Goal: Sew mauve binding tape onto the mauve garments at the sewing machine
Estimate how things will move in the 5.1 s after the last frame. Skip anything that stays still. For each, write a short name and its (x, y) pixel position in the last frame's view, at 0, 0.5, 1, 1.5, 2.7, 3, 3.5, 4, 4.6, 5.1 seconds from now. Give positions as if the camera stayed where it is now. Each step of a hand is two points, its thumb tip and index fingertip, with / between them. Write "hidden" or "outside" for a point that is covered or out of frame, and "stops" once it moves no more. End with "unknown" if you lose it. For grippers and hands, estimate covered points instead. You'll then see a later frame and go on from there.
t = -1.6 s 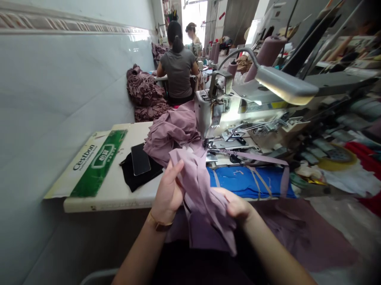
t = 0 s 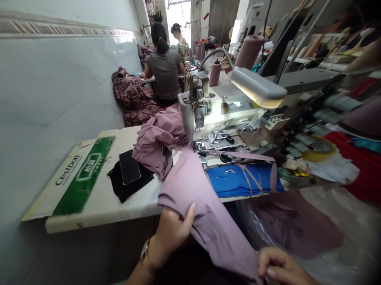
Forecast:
mauve garment: (202, 202) (195, 183) (190, 174) (183, 158) (191, 175) (185, 167) (177, 149) (167, 143) (182, 187) (184, 187)
left hand: (192, 206)/(192, 195) (183, 164)/(181, 172) (184, 144)/(179, 130) (177, 126)/(176, 110) (183, 163)/(183, 165) (185, 151)/(177, 154) (177, 131)/(177, 133) (159, 142)/(156, 128) (189, 171)/(203, 166) (188, 163)/(199, 158)
right hand: (262, 266)/(258, 271) (236, 226)/(232, 230) (214, 201)/(210, 203) (203, 176)/(199, 176) (222, 203)/(217, 205) (211, 185)/(207, 183) (203, 168)/(198, 164) (198, 169)/(194, 168) (197, 181)/(200, 180) (198, 177)/(196, 157)

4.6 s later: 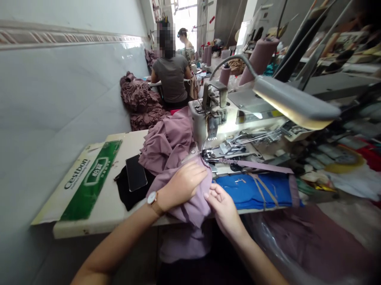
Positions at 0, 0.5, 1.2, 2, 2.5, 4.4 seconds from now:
mauve garment: (190, 198) (193, 198) (196, 178) (181, 194) (187, 200) (206, 206)
left hand: (198, 181)/(213, 177) (197, 171)/(208, 166) (197, 186)/(198, 193) (170, 170)/(174, 167) (177, 183)/(181, 175) (191, 208)/(186, 225)
right hand: (207, 193)/(209, 191) (208, 187)/(205, 165) (216, 195)/(215, 195) (191, 269)/(188, 265) (212, 247)/(186, 216) unknown

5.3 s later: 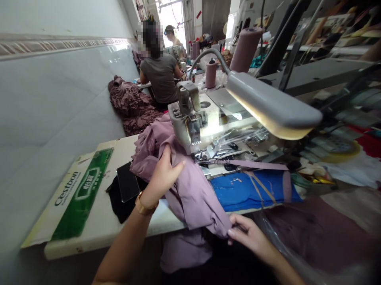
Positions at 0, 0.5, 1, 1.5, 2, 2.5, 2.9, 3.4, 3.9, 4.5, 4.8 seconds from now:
mauve garment: (193, 192) (187, 180) (174, 163) (167, 153) (164, 141) (161, 141) (157, 144) stops
mauve garment: hidden hidden hidden (181, 249) (181, 249) (181, 249) (192, 253) (194, 226) (192, 222) (193, 223) (192, 211)
left hand: (184, 160)/(178, 146) (171, 138)/(176, 127) (167, 122)/(170, 110) (198, 189)/(199, 178) (186, 162)/(188, 155) (166, 158)/(165, 154) (188, 233)/(196, 236) (183, 194)/(188, 192) (197, 194)/(197, 171) (190, 182)/(196, 181) (184, 170)/(191, 165)
right hand: (227, 229)/(229, 233) (217, 203)/(218, 205) (204, 189)/(203, 185) (204, 186)/(202, 185) (202, 176)/(197, 168) (204, 239)/(199, 230) (203, 264)/(205, 262) (214, 239)/(213, 235) (197, 203)/(190, 190) (196, 194)/(197, 182) (197, 187)/(201, 190)

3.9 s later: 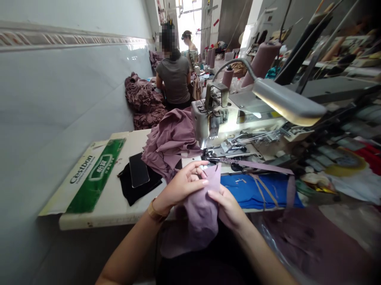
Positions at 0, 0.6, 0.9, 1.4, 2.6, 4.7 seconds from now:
mauve garment: (202, 206) (203, 207) (201, 199) (200, 204) (213, 203) (191, 163)
left hand: (208, 182)/(209, 163) (203, 172)/(208, 172) (197, 161)/(203, 159) (200, 176)/(212, 168) (201, 211)/(219, 220) unknown
right hand: (207, 191)/(200, 181) (206, 185)/(206, 175) (206, 179)/(209, 183) (211, 206)/(220, 217) (227, 210)/(213, 203) (209, 182)/(208, 179)

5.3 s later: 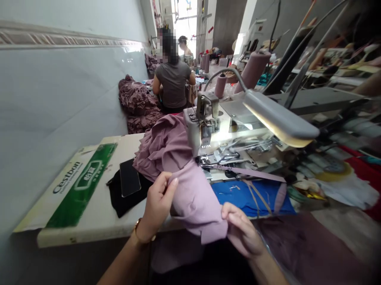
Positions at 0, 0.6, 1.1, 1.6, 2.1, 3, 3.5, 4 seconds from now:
mauve garment: (193, 194) (186, 181) (177, 163) (171, 149) (172, 185) (186, 197) (183, 209) (191, 206)
left hand: (174, 181)/(174, 184) (173, 156)/(173, 159) (172, 127)/(173, 130) (151, 126)/(151, 125) (142, 189)/(143, 179) (186, 173)/(193, 167) (152, 196)/(151, 195) unknown
right hand: (224, 213)/(222, 219) (212, 210)/(207, 211) (206, 186)/(203, 178) (201, 181)/(198, 175) (180, 204)/(176, 201) (204, 199)/(205, 202) (215, 247)/(205, 248) (214, 252)/(208, 262)

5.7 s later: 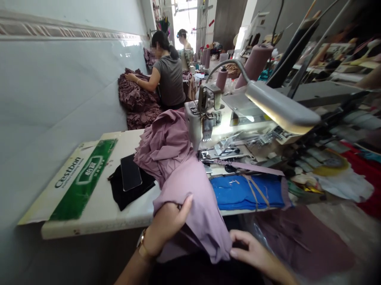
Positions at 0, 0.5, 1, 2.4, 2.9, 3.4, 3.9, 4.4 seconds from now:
mauve garment: (195, 202) (193, 193) (189, 180) (184, 172) (179, 183) (185, 179) (195, 195) (188, 174)
left hand: (191, 204)/(190, 211) (183, 171)/(174, 185) (181, 157)/(174, 134) (195, 186)/(195, 185) (188, 166)/(188, 171) (196, 166)/(201, 166) (189, 186)/(188, 189) (188, 161)/(184, 166)
right hand: (232, 255)/(234, 255) (223, 229)/(223, 232) (212, 206)/(213, 207) unknown

